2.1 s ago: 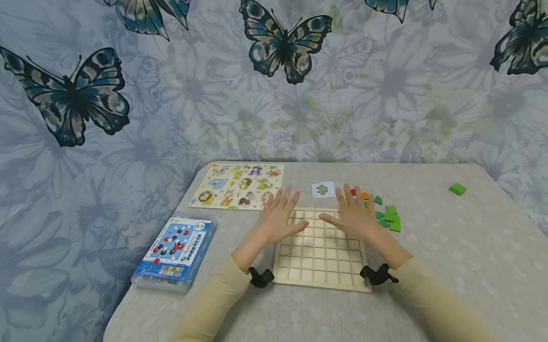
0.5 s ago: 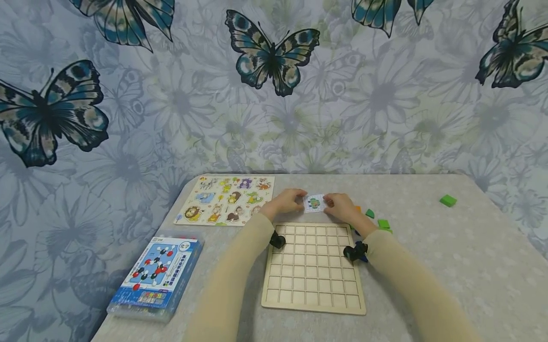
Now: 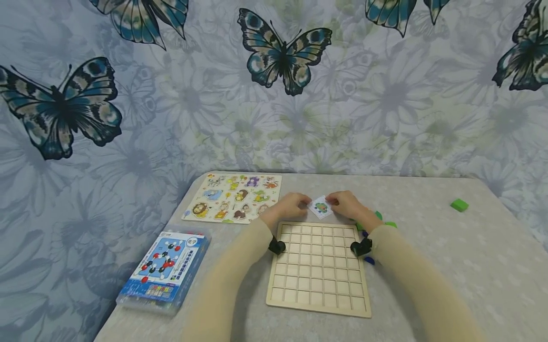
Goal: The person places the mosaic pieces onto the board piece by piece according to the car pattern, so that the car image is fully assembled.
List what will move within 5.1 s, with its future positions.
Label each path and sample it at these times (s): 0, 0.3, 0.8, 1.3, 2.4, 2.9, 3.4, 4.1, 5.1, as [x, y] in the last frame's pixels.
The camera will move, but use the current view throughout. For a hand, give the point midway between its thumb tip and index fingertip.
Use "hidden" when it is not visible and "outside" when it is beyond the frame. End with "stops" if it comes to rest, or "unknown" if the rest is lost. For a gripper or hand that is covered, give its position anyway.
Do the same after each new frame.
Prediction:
dark green quarter-circle piece: [378, 216] [378, 216] [378, 216] [378, 216] [378, 216] [378, 216] [377, 214] [352, 218] [325, 248]
left hand: [303, 206] [302, 214] [300, 208] [299, 211] [270, 248] stops
right hand: [321, 203] [316, 203] [330, 207] [326, 204] [371, 208] [370, 212] [369, 213] [345, 217] [315, 247]

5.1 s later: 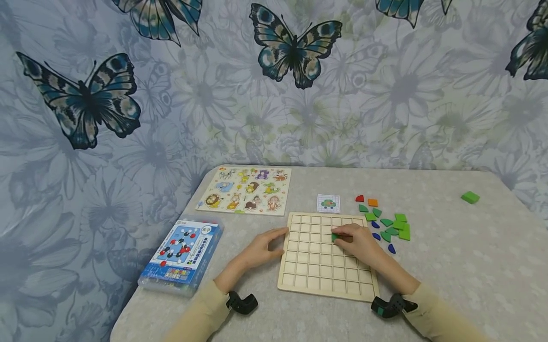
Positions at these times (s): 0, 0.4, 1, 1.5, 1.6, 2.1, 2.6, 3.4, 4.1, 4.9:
light green square piece: [398, 224] [398, 224] [398, 224] [398, 224] [398, 224] [399, 224] [372, 215] [328, 232] [326, 239] [326, 239]
right hand: [325, 236] [326, 238] [335, 226] [386, 208] [389, 211] [391, 223] [366, 214] [320, 232] [318, 237] [358, 197]

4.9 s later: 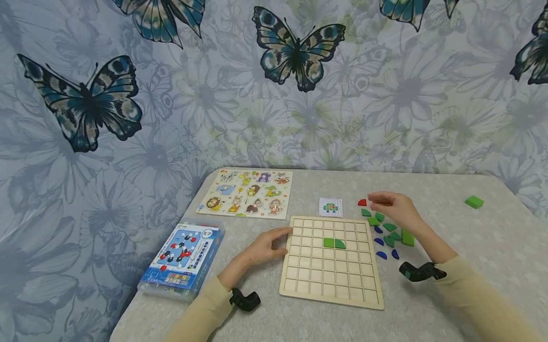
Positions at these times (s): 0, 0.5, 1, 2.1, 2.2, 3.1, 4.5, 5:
dark green quarter-circle piece: [379, 217] [379, 217] [380, 217] [351, 215] [342, 219] [318, 239] [317, 243] [318, 243]
right hand: [361, 201] [372, 212] [372, 214] [345, 213] [336, 217] [312, 238] [308, 241] [320, 224]

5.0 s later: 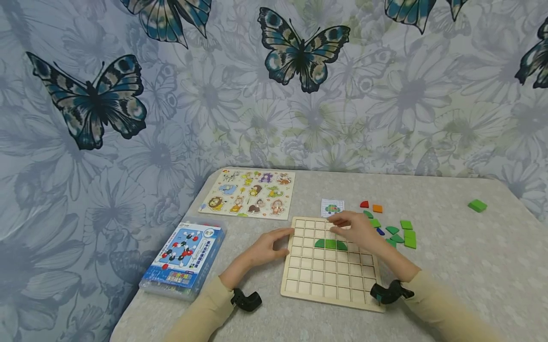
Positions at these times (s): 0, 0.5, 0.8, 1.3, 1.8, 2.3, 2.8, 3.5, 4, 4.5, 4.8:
dark green quarter-circle piece: [368, 215] [368, 215] [368, 215] [368, 215] [367, 214] [368, 208] [361, 236] [355, 256] stops
right hand: [322, 225] [361, 203] [363, 205] [360, 211] [357, 212] [360, 205] [351, 234] [345, 257] [344, 256] [342, 255] [349, 238]

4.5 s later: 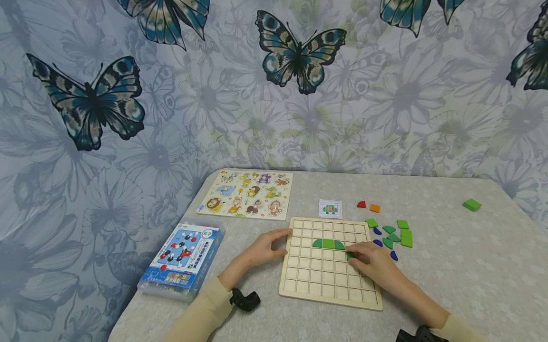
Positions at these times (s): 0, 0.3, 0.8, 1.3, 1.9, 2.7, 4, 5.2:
red quarter-circle piece: [361, 204] [361, 204] [361, 204] [361, 204] [360, 204] [360, 204] [341, 240] [338, 254]
right hand: [340, 254] [346, 238] [356, 199] [355, 197] [355, 202] [354, 203] [333, 239] [329, 250]

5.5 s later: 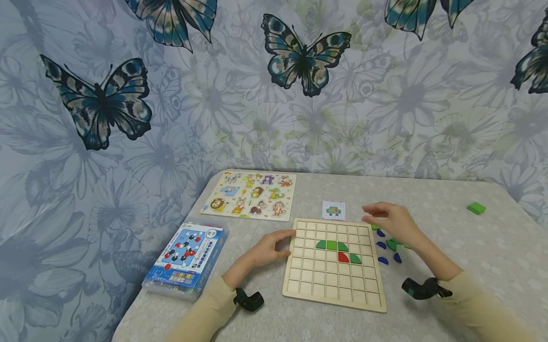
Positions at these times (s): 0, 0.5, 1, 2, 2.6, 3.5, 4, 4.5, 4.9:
orange square piece: [382, 212] [382, 212] [382, 211] [347, 222] [332, 250] [331, 255] stops
right hand: [355, 214] [376, 201] [376, 210] [341, 222] [325, 250] [323, 254] [363, 218] [403, 222] [400, 224]

